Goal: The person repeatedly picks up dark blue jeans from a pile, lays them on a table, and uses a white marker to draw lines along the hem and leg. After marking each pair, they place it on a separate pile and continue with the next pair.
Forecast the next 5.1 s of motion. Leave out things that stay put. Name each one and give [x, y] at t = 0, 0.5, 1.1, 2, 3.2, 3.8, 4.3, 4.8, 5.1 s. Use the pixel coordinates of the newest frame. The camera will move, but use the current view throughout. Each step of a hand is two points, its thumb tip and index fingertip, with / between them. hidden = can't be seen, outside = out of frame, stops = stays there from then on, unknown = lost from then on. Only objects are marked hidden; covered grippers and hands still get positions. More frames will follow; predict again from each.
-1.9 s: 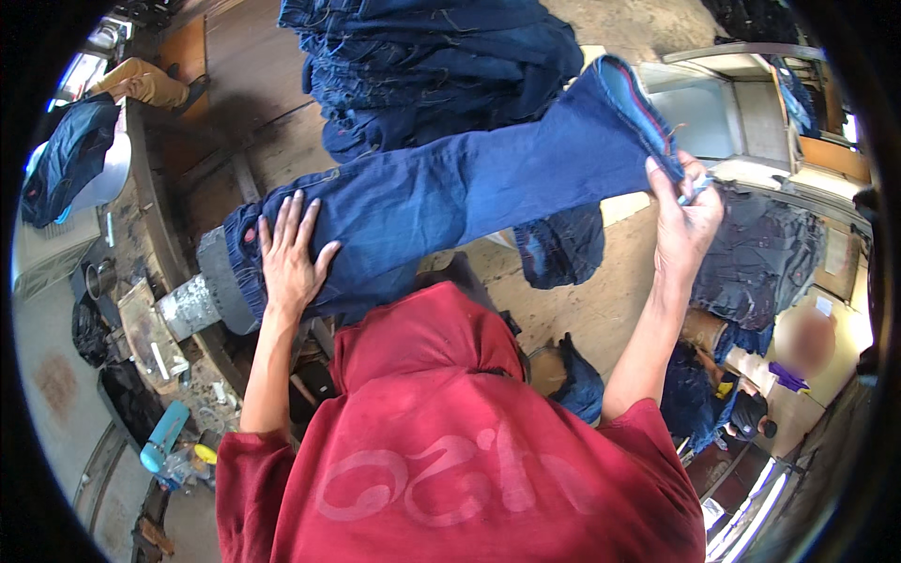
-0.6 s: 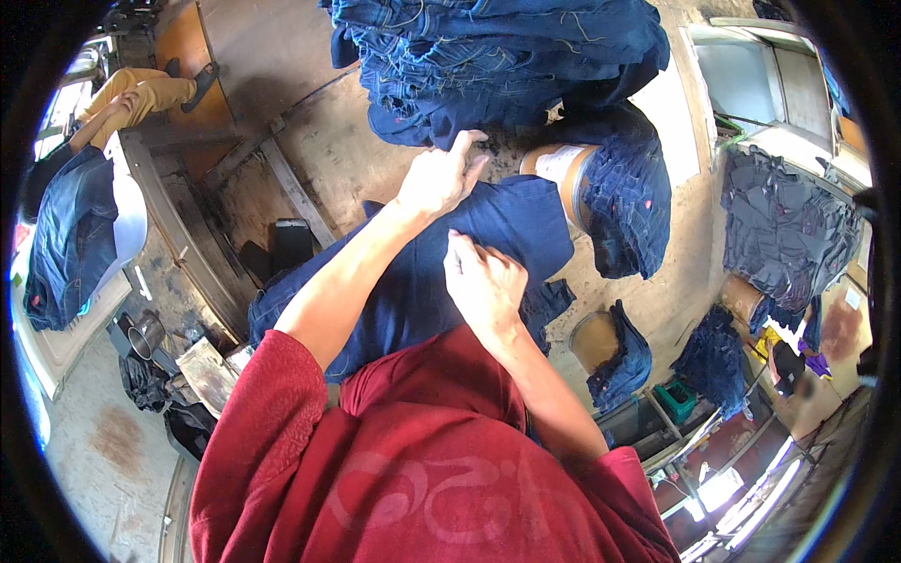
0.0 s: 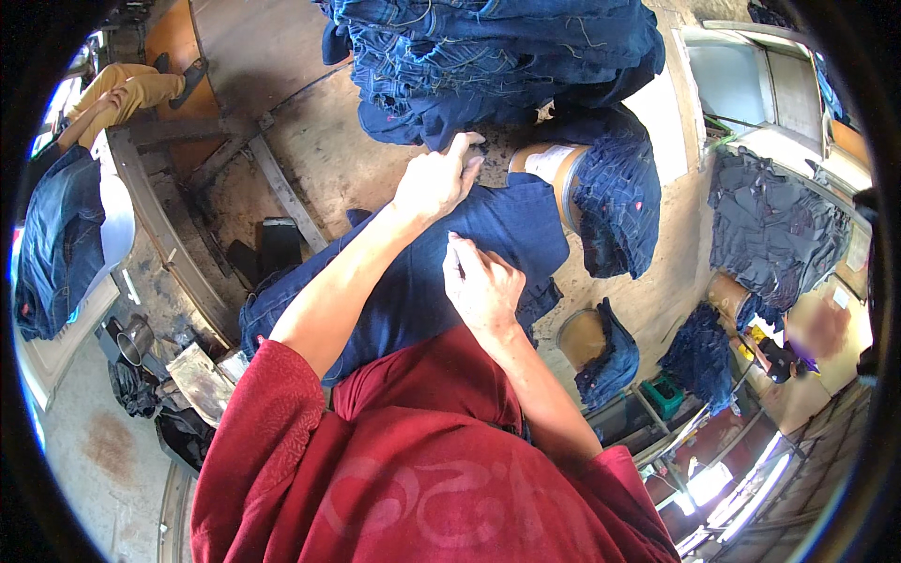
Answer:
dark blue jeans: [422, 270] [422, 273] [428, 271] [426, 275] [407, 281] stops
white marker: [455, 251] [460, 260] [464, 262] [485, 261] [591, 219] [373, 291] [378, 296] stops
left hand: [481, 163]/[477, 136] [479, 161]/[477, 139] [479, 160]/[476, 138] [481, 160]/[474, 141] [375, 254]/[355, 233] [368, 260]/[366, 242] [371, 262]/[376, 242] [373, 260]/[373, 237] [372, 258]/[369, 237]
right hand: [455, 248]/[454, 240] [463, 258]/[461, 251] [466, 263]/[464, 259] [489, 264]/[493, 252] [585, 222]/[589, 220] [373, 294]/[372, 287] [378, 298]/[375, 291] stops

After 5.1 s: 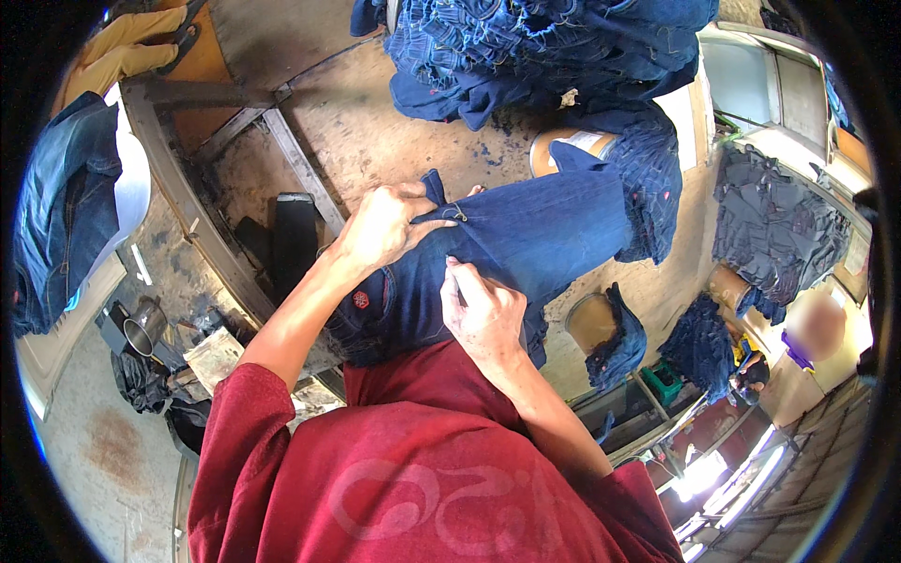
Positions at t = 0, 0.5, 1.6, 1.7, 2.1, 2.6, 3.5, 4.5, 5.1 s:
white marker: [452, 273] [452, 261] [459, 286] [461, 280] [461, 276] [466, 283] [470, 274] [477, 284] [568, 288]
left hand: [439, 230]/[434, 208] [441, 227]/[433, 208] [441, 226]/[425, 210] [441, 223]/[430, 207] [442, 220]/[427, 208] [442, 216]/[426, 207] [439, 216]/[430, 205] [434, 221]/[422, 190] [334, 319]/[320, 317]
right hand: [451, 271]/[450, 261] [454, 267]/[455, 259] [459, 285]/[457, 279] [461, 281]/[459, 277] [462, 282]/[462, 273] [465, 281]/[465, 273] [471, 277]/[470, 269] [472, 286]/[476, 278] [562, 293]/[563, 280]

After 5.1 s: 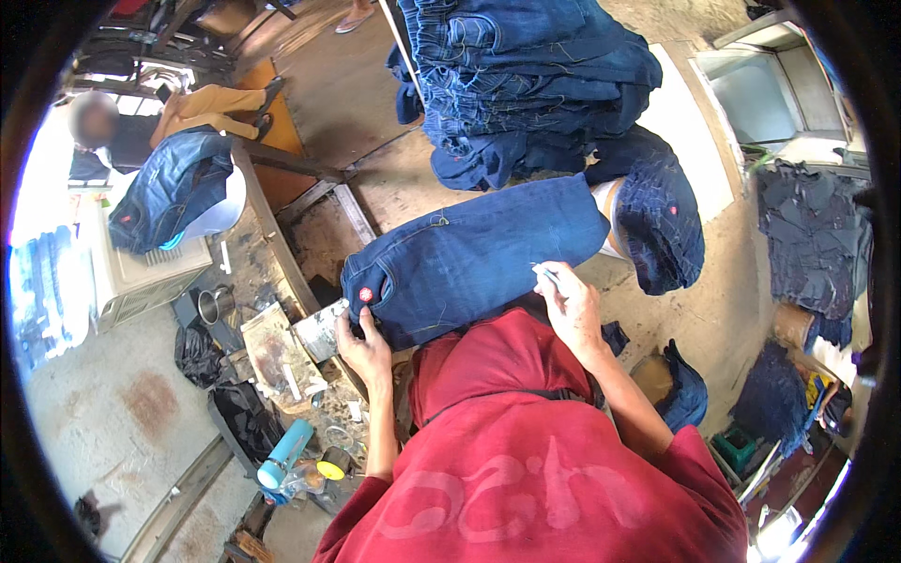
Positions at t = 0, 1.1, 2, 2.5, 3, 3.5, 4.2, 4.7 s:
dark blue jeans: [467, 260] [467, 270] [464, 276] [461, 278] [458, 279] stops
white marker: [548, 274] [526, 312] [511, 326] [500, 326] [463, 336] [453, 339] [429, 326] [444, 317]
left hand: [362, 309]/[352, 309] [422, 336]/[431, 316] [416, 339]/[422, 311] [408, 337]/[418, 322] [415, 347]/[420, 317] [416, 347]/[421, 316] [412, 332]/[416, 308] [411, 334]/[415, 306]
right hand: [542, 279]/[542, 268] [516, 311]/[513, 301] [504, 327]/[502, 318] [494, 329]/[497, 327] [456, 334]/[466, 338] [448, 339]/[455, 342] [426, 322]/[442, 327] [444, 325]/[446, 313]

